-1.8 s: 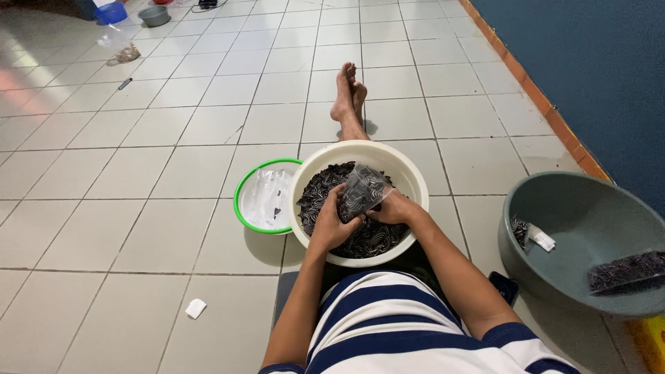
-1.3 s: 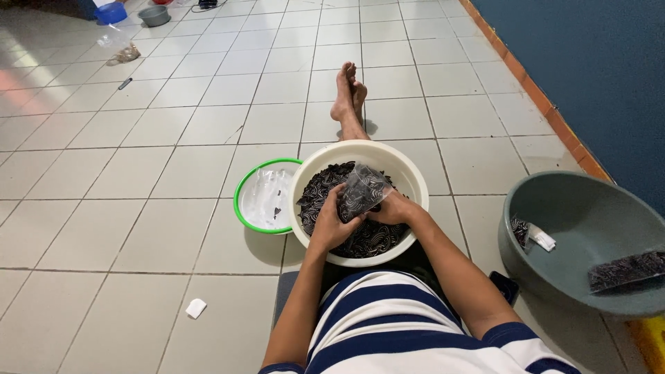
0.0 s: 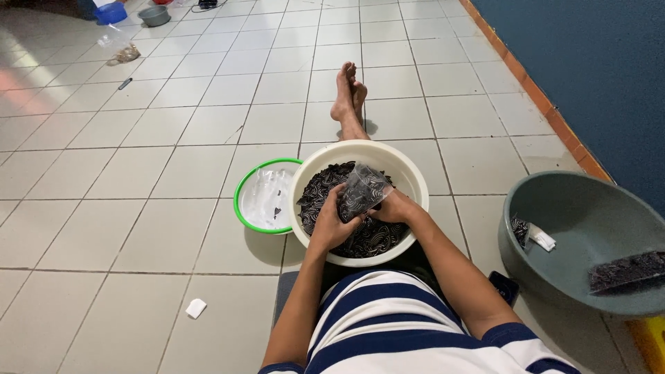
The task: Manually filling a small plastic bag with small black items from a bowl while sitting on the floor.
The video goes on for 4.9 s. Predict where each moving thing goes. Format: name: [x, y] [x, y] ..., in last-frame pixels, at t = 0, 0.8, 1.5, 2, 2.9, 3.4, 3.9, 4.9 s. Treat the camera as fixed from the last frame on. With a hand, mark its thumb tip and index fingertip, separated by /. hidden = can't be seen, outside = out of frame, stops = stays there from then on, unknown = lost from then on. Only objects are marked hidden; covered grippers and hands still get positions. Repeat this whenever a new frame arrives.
right hand: [366, 211]/[367, 200] [373, 192]/[369, 186] [394, 166]/[386, 164] [375, 197]/[371, 189] [370, 210]/[365, 197] [375, 196]/[371, 192] [385, 172]/[385, 169] [361, 216]/[358, 190]

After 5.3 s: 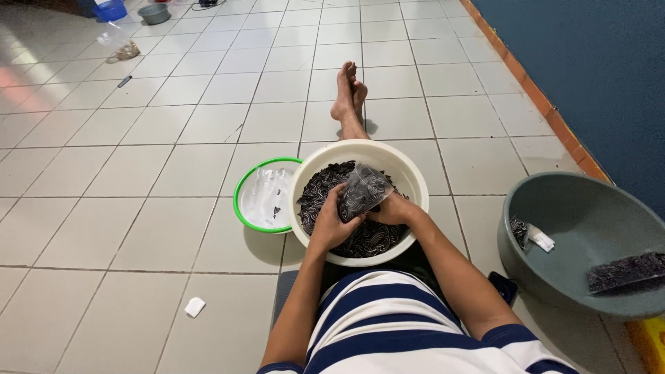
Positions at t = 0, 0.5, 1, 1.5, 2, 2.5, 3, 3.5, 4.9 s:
small clear plastic bag of black snacks: [364, 191] [362, 191] [364, 191] [362, 191] [361, 191] [364, 192] [363, 192] [362, 192] [339, 188]
left hand: [364, 217]/[345, 184] [364, 218]/[345, 184] [365, 216]/[346, 184] [364, 216]/[345, 183] [364, 218]/[345, 184] [366, 217]/[346, 185] [364, 217]/[346, 184] [364, 217]/[345, 183] [358, 206]/[326, 178]
right hand: [363, 213]/[359, 188] [369, 195]/[365, 176] [365, 209]/[363, 196] [369, 194]/[367, 187] [369, 188]/[377, 187] [362, 215]/[363, 197] [375, 197]/[370, 194] [380, 195]/[375, 196] [373, 193]/[365, 177]

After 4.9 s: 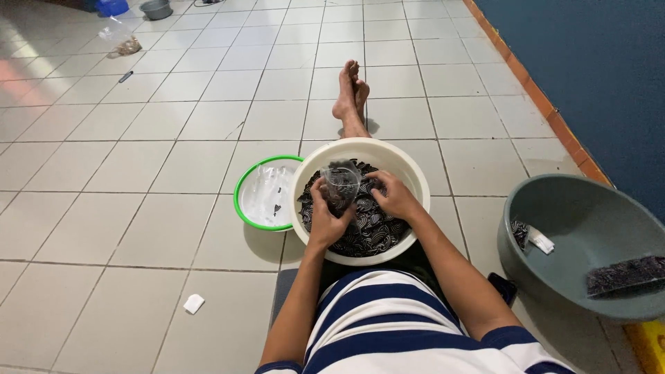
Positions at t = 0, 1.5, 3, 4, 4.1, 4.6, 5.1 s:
small clear plastic bag of black snacks: [340, 187] [360, 190] stops
left hand: [359, 205]/[327, 177] [369, 215]/[348, 184] stops
right hand: [374, 193]/[366, 177] [365, 216]/[364, 206] [370, 205]/[367, 194] [372, 209]/[375, 197] [372, 206]/[376, 198] [372, 209]/[382, 204] [373, 204]/[375, 200]

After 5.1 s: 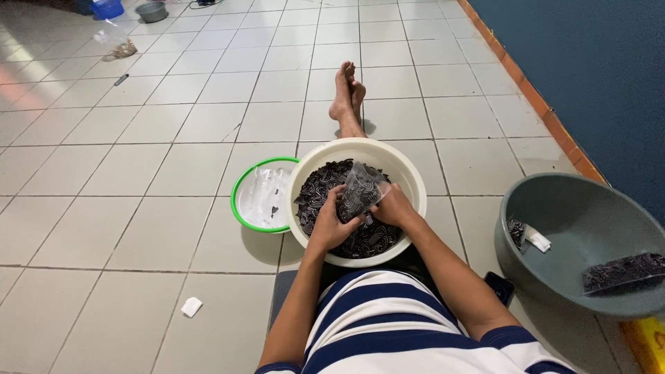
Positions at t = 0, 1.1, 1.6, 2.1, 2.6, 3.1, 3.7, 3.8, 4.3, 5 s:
right hand: [371, 204]/[373, 201] [366, 209]/[363, 201] [364, 213]/[370, 204] [354, 218]/[370, 210] [363, 215]/[361, 202] [369, 188]/[365, 182] [390, 169]/[384, 161] [380, 179]/[375, 174] [357, 220]/[371, 218] [360, 226]/[355, 207]

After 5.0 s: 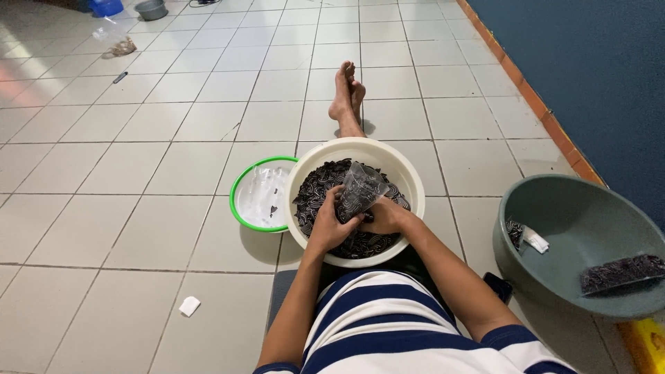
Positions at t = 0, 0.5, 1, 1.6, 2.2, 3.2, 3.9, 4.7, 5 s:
small clear plastic bag of black snacks: [359, 190] [360, 190] [361, 190] [365, 194] [365, 195] [343, 187] [352, 188] [356, 190] [364, 193]
left hand: [364, 218]/[344, 186] [364, 217]/[345, 186] [366, 218]/[345, 186] [364, 221]/[349, 188] [363, 223]/[350, 190] [356, 205]/[331, 181] [361, 214]/[338, 185] [363, 217]/[343, 186] [364, 221]/[349, 188]
right hand: [360, 226]/[355, 207] [363, 224]/[359, 207] [366, 214]/[365, 206] [392, 168]/[388, 166] [387, 170]/[389, 169] [362, 219]/[358, 211] [365, 220]/[362, 214] [377, 183]/[375, 173] [383, 173]/[386, 166]

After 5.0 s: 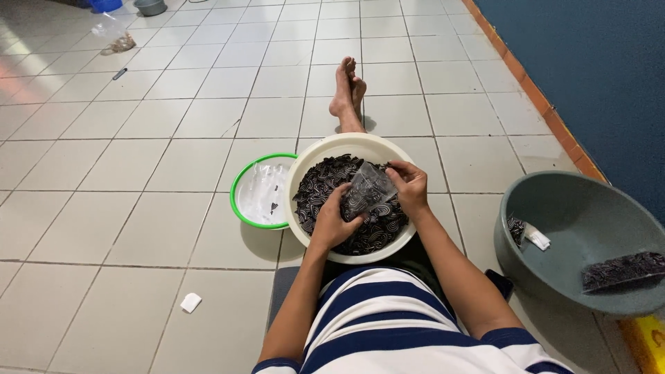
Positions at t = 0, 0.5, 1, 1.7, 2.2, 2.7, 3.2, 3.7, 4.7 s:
small clear plastic bag of black snacks: [366, 190] [356, 186] [340, 184] [349, 184] [367, 191] [368, 191] [338, 184] [347, 187] [362, 191]
left hand: [366, 219]/[351, 185] [363, 212]/[342, 184] [355, 202]/[331, 182] [361, 208]/[338, 185] [363, 218]/[351, 185] [363, 218]/[350, 186] [349, 203]/[327, 182] [366, 210]/[333, 181] [369, 215]/[347, 184]
right hand: [385, 170]/[388, 163] [387, 175]/[384, 163] [366, 215]/[361, 206] [367, 209]/[362, 205] [387, 168]/[390, 161] [394, 164]/[378, 159] [363, 214]/[360, 208] [365, 216]/[364, 213] [380, 183]/[372, 174]

